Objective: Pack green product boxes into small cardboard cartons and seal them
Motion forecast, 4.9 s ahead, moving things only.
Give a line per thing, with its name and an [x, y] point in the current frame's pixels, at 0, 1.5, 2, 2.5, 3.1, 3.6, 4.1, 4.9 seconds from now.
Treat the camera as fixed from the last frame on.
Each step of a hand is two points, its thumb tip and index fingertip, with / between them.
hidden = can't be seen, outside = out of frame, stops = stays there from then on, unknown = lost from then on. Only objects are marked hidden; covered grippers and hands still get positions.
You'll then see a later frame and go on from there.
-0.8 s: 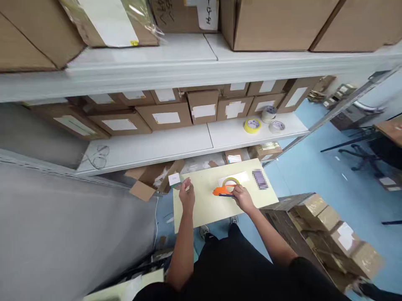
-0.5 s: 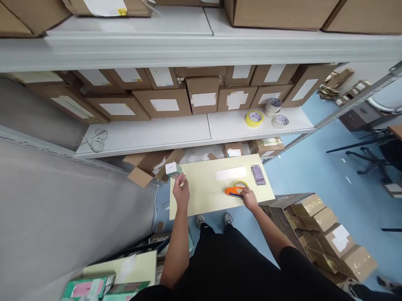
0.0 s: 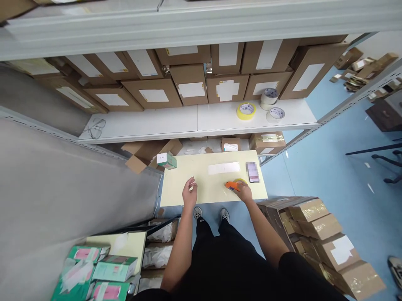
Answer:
left hand: [195, 183]/[194, 178] outside unknown

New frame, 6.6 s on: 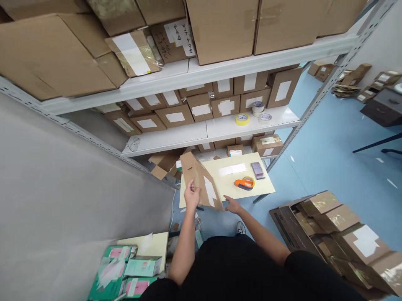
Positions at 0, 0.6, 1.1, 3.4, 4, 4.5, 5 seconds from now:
small cardboard carton with white labels: [202, 182] [215, 174] [212, 177] [199, 191] stops
left hand: [198, 187]/[193, 179] [196, 171]/[192, 168] [195, 156]/[193, 155] [187, 197]/[186, 193] [186, 183]/[186, 176] [180, 214]/[182, 201] [183, 190]/[177, 178]
right hand: [223, 210]/[221, 196] [231, 191]/[229, 183] [232, 191]/[230, 184] unknown

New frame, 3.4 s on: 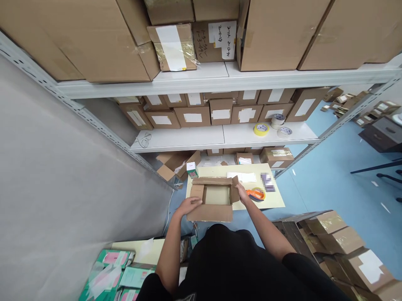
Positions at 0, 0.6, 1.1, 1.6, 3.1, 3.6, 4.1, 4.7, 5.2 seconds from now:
orange and blue tape dispenser: [256, 194] [256, 194] [256, 194] [256, 194] [254, 193] [257, 193] [234, 186] [224, 184] [223, 187]
small cardboard carton with white labels: [214, 198] [211, 197] [211, 199] [209, 196] [220, 191] [222, 194] [221, 195] stops
left hand: [202, 204]/[200, 199] [199, 188]/[199, 180] [190, 221]/[192, 206] [194, 195]/[189, 181] [210, 194]/[204, 186] [211, 197]/[206, 188] [210, 196]/[204, 185] [216, 186]/[211, 173] [205, 180]/[204, 174]

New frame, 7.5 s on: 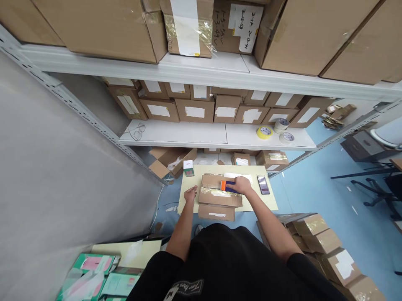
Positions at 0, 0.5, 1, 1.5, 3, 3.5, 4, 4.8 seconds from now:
orange and blue tape dispenser: [228, 186] [230, 187] [232, 190] [234, 190] [255, 190] [260, 193] [255, 198] [257, 200]
small cardboard carton with white labels: [219, 196] [219, 196] [222, 198] [223, 199] [225, 197] [226, 195] stops
left hand: [198, 184]/[197, 188] [203, 191]/[196, 186] [211, 200]/[210, 183] [210, 199]/[209, 184] [209, 197]/[205, 181] stops
right hand: [225, 185]/[235, 185] [228, 186]/[237, 187] [229, 189]/[239, 187] [233, 190]/[242, 190] [255, 191]/[262, 187] [247, 193]/[252, 192] [253, 201]/[255, 200] [244, 189]/[244, 191]

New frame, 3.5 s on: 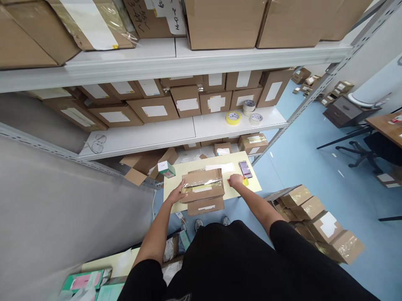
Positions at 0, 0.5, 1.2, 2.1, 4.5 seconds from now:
small cardboard carton with white labels: [203, 190] [205, 188] [208, 187] [198, 192] [185, 184]
right hand: [227, 183]/[232, 181] [235, 189]/[238, 188] [223, 180]/[224, 182] [218, 180]/[224, 177] [219, 198]/[222, 184]

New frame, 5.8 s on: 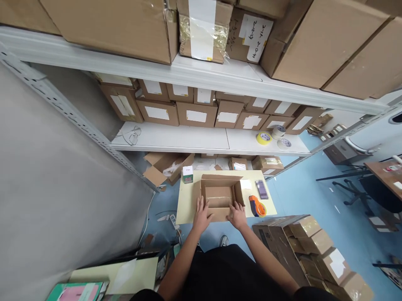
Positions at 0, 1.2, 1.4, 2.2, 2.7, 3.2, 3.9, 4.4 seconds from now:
small cardboard carton with white labels: [219, 197] [218, 248] [214, 269] outside outside outside outside [226, 242]
crumpled white packing paper: hidden hidden hidden hidden hidden hidden outside [232, 250]
left hand: [210, 213]/[209, 203] [221, 296]/[223, 293] outside outside outside outside outside [224, 286]/[226, 284]
right hand: [229, 217]/[229, 205] [213, 221]/[205, 217] [208, 238]/[198, 230] unknown

